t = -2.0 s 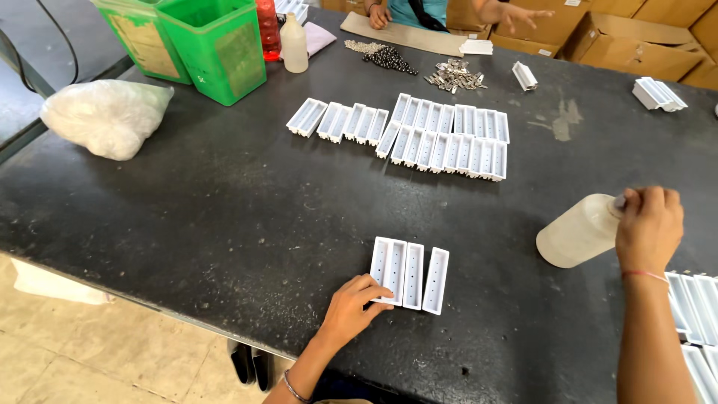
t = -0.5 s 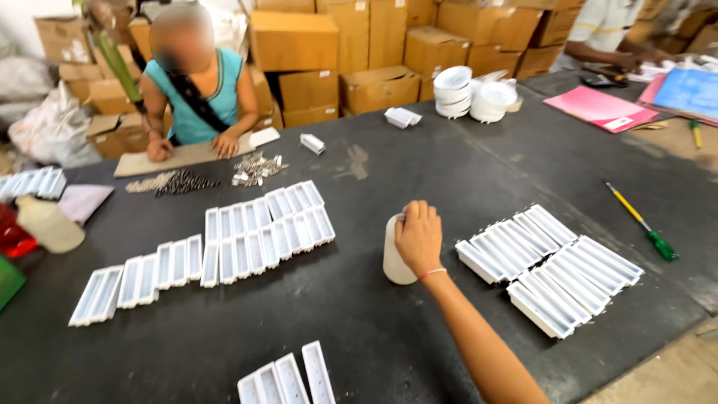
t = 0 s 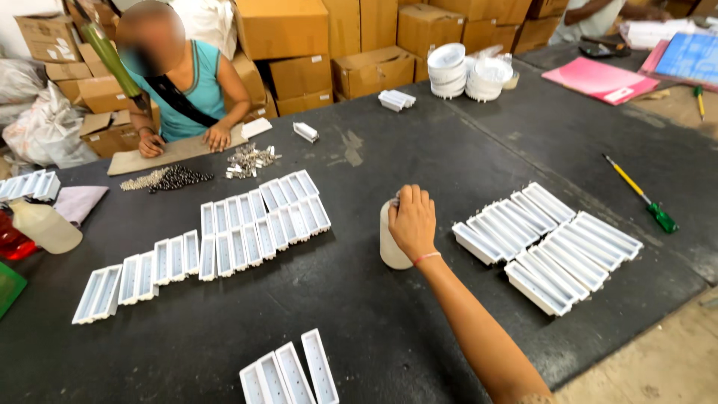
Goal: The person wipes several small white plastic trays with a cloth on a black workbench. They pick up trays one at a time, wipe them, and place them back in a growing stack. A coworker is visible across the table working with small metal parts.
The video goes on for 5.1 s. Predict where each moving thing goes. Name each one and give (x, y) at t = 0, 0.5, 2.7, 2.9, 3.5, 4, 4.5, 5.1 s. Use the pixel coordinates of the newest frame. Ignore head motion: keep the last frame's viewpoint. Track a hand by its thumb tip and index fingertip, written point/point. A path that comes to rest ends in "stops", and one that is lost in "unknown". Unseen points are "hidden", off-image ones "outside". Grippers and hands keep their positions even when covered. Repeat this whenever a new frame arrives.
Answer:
translucent white plastic bottle: (394, 237) (400, 235) hidden (414, 220) (412, 199) (423, 210) (418, 227) (416, 224)
small grey cloth: (395, 201) (408, 198) hidden (399, 205) (424, 241) (427, 263) (405, 214) (383, 277)

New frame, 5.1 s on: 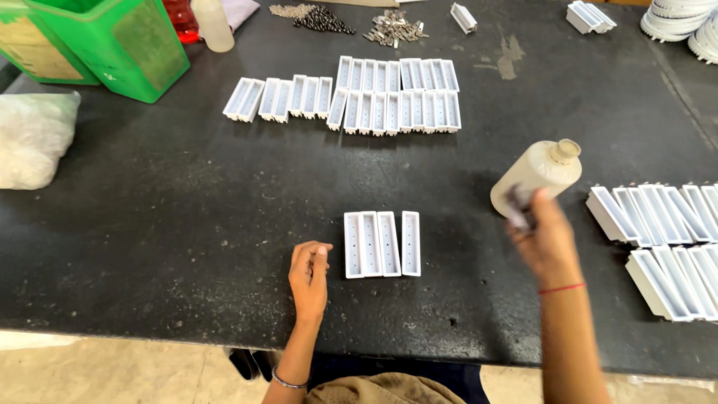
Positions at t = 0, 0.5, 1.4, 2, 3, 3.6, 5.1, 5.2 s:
small grey cloth: (519, 209) (468, 191) (488, 190) (489, 189) (472, 189) (456, 189) (424, 182) (427, 182)
small white plastic tray: (353, 245) (353, 245) (375, 238) (376, 230) (350, 160) (343, 170) (388, 198) (388, 198)
left hand: (322, 248)/(329, 247) (338, 248)/(341, 245) (375, 231)/(363, 219) (370, 225)/(364, 219) (343, 167)/(347, 165) (330, 156)/(341, 149) (380, 171)/(406, 175) (380, 172)/(405, 175)
right hand: (543, 189)/(523, 189) (475, 184)/(465, 182) (493, 178)/(487, 180) (495, 178)/(489, 178) (483, 179)/(466, 178) (463, 177)/(454, 177) (441, 175)/(426, 167) (441, 173)/(424, 166)

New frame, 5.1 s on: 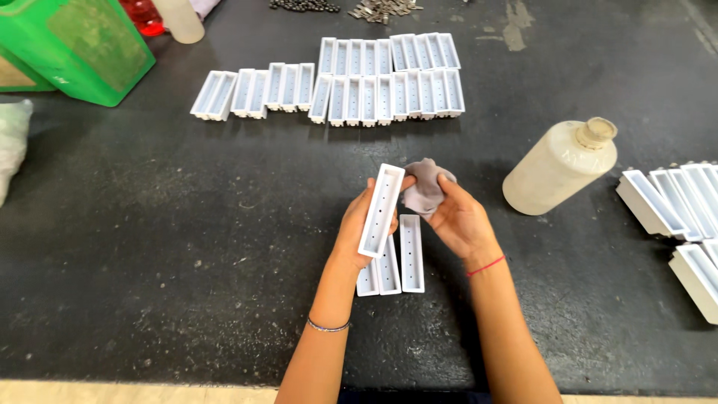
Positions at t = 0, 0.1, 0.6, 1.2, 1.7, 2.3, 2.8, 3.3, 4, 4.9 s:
small grey cloth: (425, 186) (428, 187) (427, 188) (419, 197) (439, 181) (428, 182) (419, 180) (428, 183) (417, 188) (418, 182)
small white plastic tray: (381, 210) (381, 210) (379, 210) (378, 211) (351, 199) (355, 190) (363, 195) (364, 194) (400, 215) (388, 207)
left hand: (368, 179)/(402, 180) (368, 180)/(400, 180) (368, 178)/(403, 181) (369, 177)/(402, 187) (334, 176)/(355, 185) (339, 171)/(350, 160) (351, 174)/(367, 168) (356, 179)/(378, 186) (397, 186)/(403, 169) (379, 181)/(393, 167)
right hand: (446, 177)/(426, 167) (445, 175)/(424, 166) (451, 172)/(423, 170) (420, 188)/(414, 171) (444, 172)/(439, 159) (431, 176)/(426, 159) (424, 180)/(428, 154) (431, 178)/(434, 156) (423, 185)/(423, 169) (423, 190)/(421, 171)

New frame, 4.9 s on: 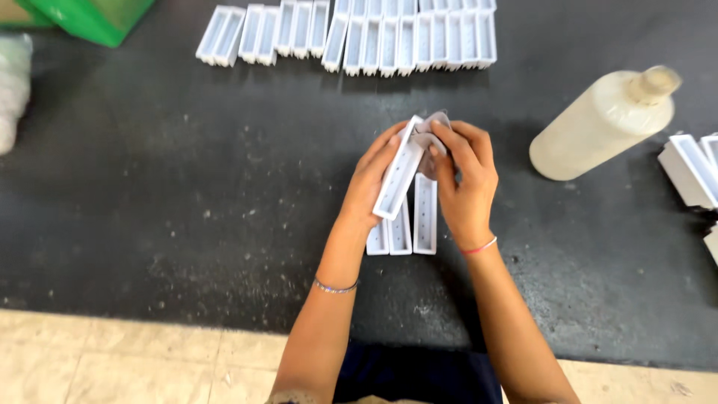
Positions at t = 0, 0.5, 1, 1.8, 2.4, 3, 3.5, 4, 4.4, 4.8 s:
small grey cloth: (432, 140) (364, 201) (402, 179) (403, 181) (431, 163) (431, 163) (443, 163) (454, 154) (474, 154) (472, 152)
small white plastic tray: (399, 167) (352, 141) (325, 141) (297, 147) (295, 143) (308, 150) (295, 158) (299, 123) (300, 109) (300, 109)
left hand: (390, 139)/(407, 124) (331, 123)/(344, 105) (306, 125)/(319, 104) (276, 130)/(290, 110) (283, 128)/(290, 115) (314, 144)/(287, 127) (297, 150)/(273, 142) (311, 148)/(279, 131) (341, 160)/(328, 166) (376, 210)/(366, 211)
right hand: (437, 150)/(437, 128) (382, 204)/(361, 192) (410, 175)/(397, 161) (407, 176)/(398, 160) (435, 159)/(425, 140) (435, 158)/(427, 143) (451, 157)/(449, 134) (462, 148)/(462, 126) (482, 148)/(480, 131) (480, 146)/(478, 131)

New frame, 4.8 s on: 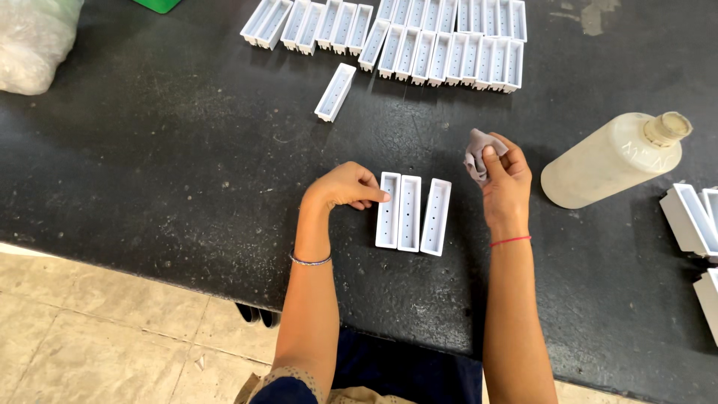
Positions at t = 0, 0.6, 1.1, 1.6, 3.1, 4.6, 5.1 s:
small grey cloth: (482, 155) (477, 155) (454, 154) (443, 144) (377, 202) stops
small white plastic tray: (388, 210) (340, 130) (341, 141) (405, 173) (369, 149) stops
left hand: (386, 195)/(376, 196) (326, 111)/(333, 117) (325, 109)/(356, 112) (408, 133)/(424, 139) (346, 117)/(364, 117) (355, 116)/(374, 114) (355, 116)/(371, 115)
right hand: (491, 149)/(491, 137) (485, 150)/(485, 138) (464, 151)/(461, 136) (449, 156)/(452, 131) (396, 213)/(368, 197) (389, 202)/(373, 181) (388, 209)/(369, 189)

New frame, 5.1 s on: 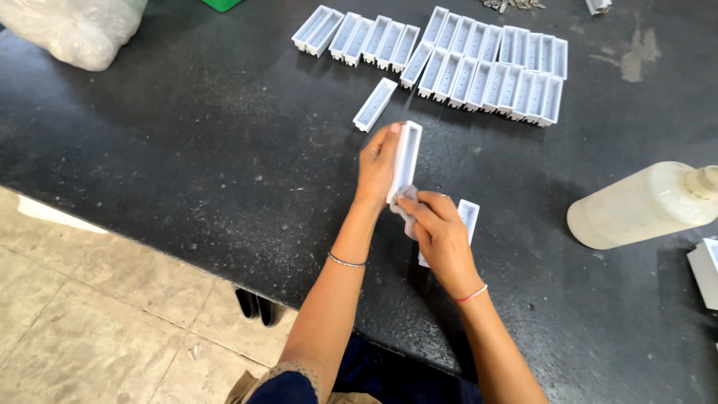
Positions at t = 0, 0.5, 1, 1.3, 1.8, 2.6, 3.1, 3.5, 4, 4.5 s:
small grey cloth: (407, 209) (446, 193) (475, 186) (479, 185) (484, 178) (498, 191) (512, 193) stops
small white plastic tray: (375, 104) (375, 104) (375, 104) (375, 104) (375, 104) (380, 108) (376, 100) (362, 81) (360, 89) (353, 90)
small white plastic tray: (404, 163) (391, 163) (395, 177) (384, 172) (389, 133) (397, 119) (396, 107) (381, 87) (378, 97) (369, 98)
left hand: (395, 127)/(410, 128) (393, 134)/(401, 133) (404, 159)/(404, 142) (390, 160)/(377, 140) (390, 154)/(373, 141) (392, 143)/(388, 128) (380, 127)/(378, 118) (374, 106)/(365, 100) (360, 97)/(347, 88) (382, 139)/(359, 125)
right hand: (418, 222)/(403, 200) (457, 200)/(447, 180) (484, 192)/(480, 172) (487, 188)/(485, 169) (491, 183)/(488, 163) (506, 196)/(507, 175) (520, 194)/(522, 176) (519, 193)/(521, 174) (513, 197)/(515, 179) (519, 198)/(522, 179)

